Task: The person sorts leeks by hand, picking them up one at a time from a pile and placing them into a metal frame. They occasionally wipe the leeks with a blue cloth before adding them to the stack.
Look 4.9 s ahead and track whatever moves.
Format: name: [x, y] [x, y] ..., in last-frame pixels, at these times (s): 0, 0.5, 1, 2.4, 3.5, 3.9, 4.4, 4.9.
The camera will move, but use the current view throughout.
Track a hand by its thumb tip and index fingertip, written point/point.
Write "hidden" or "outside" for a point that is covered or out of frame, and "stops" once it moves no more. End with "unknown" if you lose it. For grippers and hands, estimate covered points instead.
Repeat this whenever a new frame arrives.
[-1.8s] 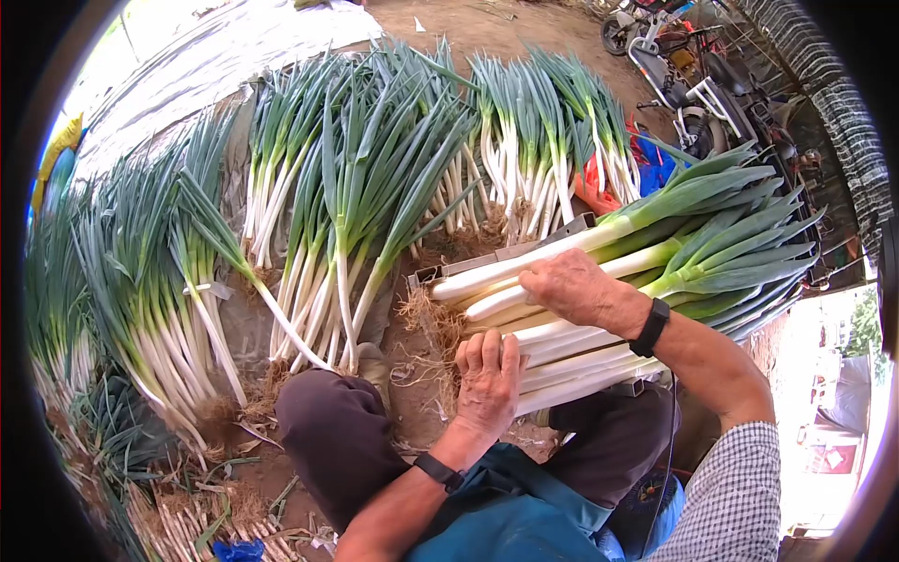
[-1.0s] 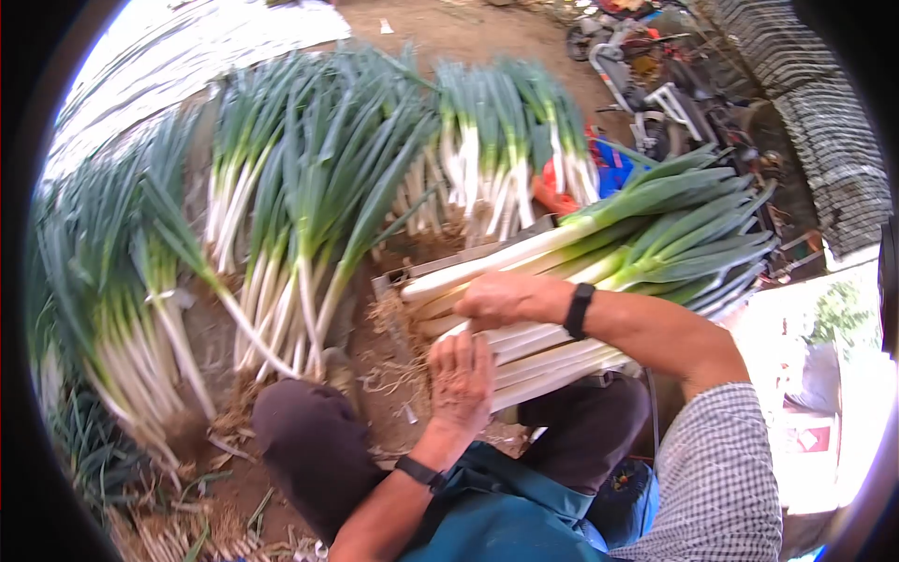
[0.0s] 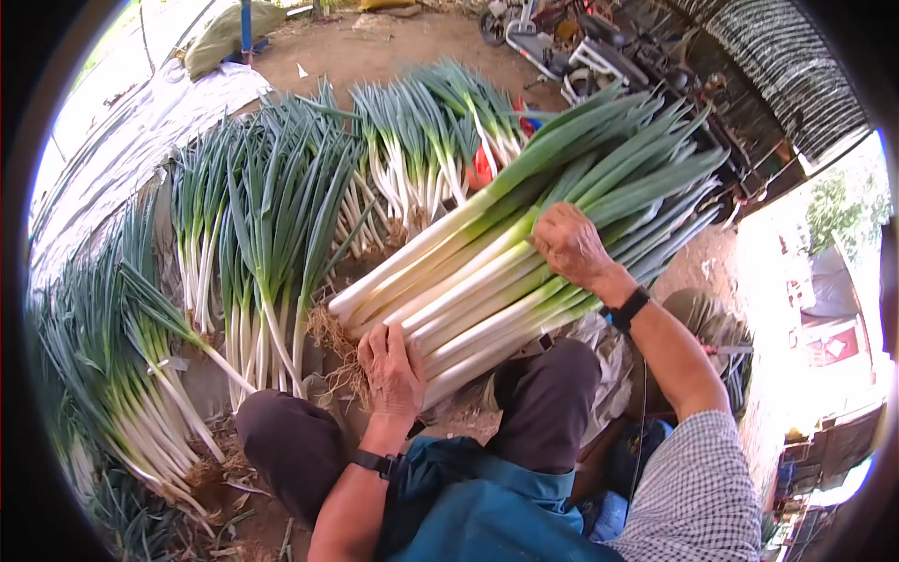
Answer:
thick leek with long white stalk: [520, 236] [514, 250] [500, 263] [506, 258] [525, 245] stops
leek with long green leaves: [265, 296] [265, 296] [265, 296] [238, 242] [467, 203] [478, 219] [496, 224] [500, 224]
left hand: [413, 346]/[398, 322] [412, 344]/[402, 320] [411, 344]/[398, 321] [226, 310]/[227, 316] [414, 287]/[404, 269] [440, 268]/[433, 249] [433, 282]/[436, 270] [430, 286]/[429, 271]
right hand: [532, 242]/[545, 239] [532, 241]/[537, 242] [510, 253]/[518, 241] [510, 252]/[516, 237] [516, 254]/[527, 244] [512, 253]/[520, 239] [515, 258]/[525, 248] [653, 187]/[663, 173]

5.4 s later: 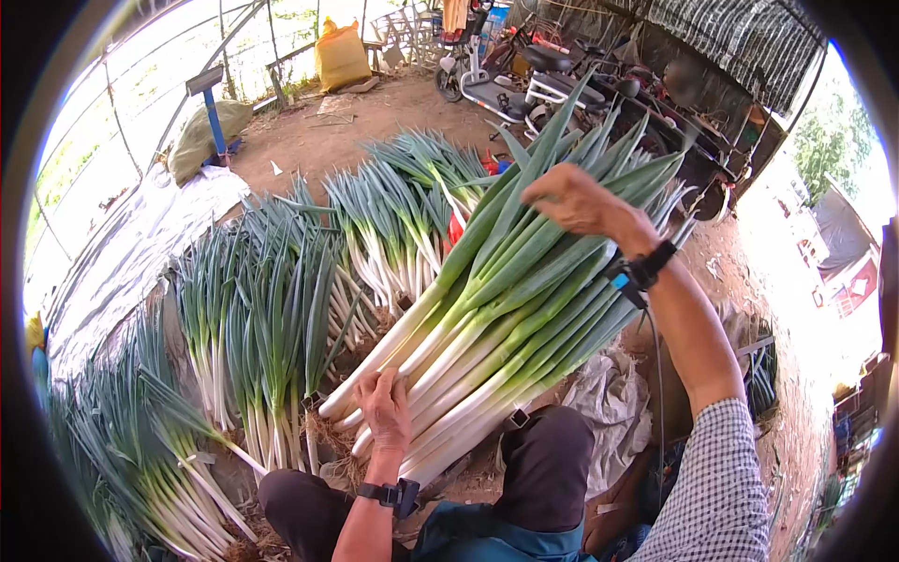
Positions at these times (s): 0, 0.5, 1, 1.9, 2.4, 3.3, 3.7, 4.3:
leek with long green leaves: [461, 305] [460, 309] [462, 309] [462, 321] [462, 325] [460, 329] [456, 335] [451, 338]
left hand: [400, 382]/[394, 371] [398, 382]/[394, 371] [399, 383]/[393, 372] [381, 395]/[370, 382] [376, 405]/[372, 404] [358, 451]/[344, 423] [361, 450]/[350, 430] [374, 380]/[361, 366]
right hand: [550, 200]/[534, 199] [562, 189]/[576, 182] [593, 182]/[595, 185] [474, 294]/[490, 292] [473, 294]/[490, 292] [473, 292]/[490, 291] [466, 309]/[481, 306] [460, 322]/[469, 323]

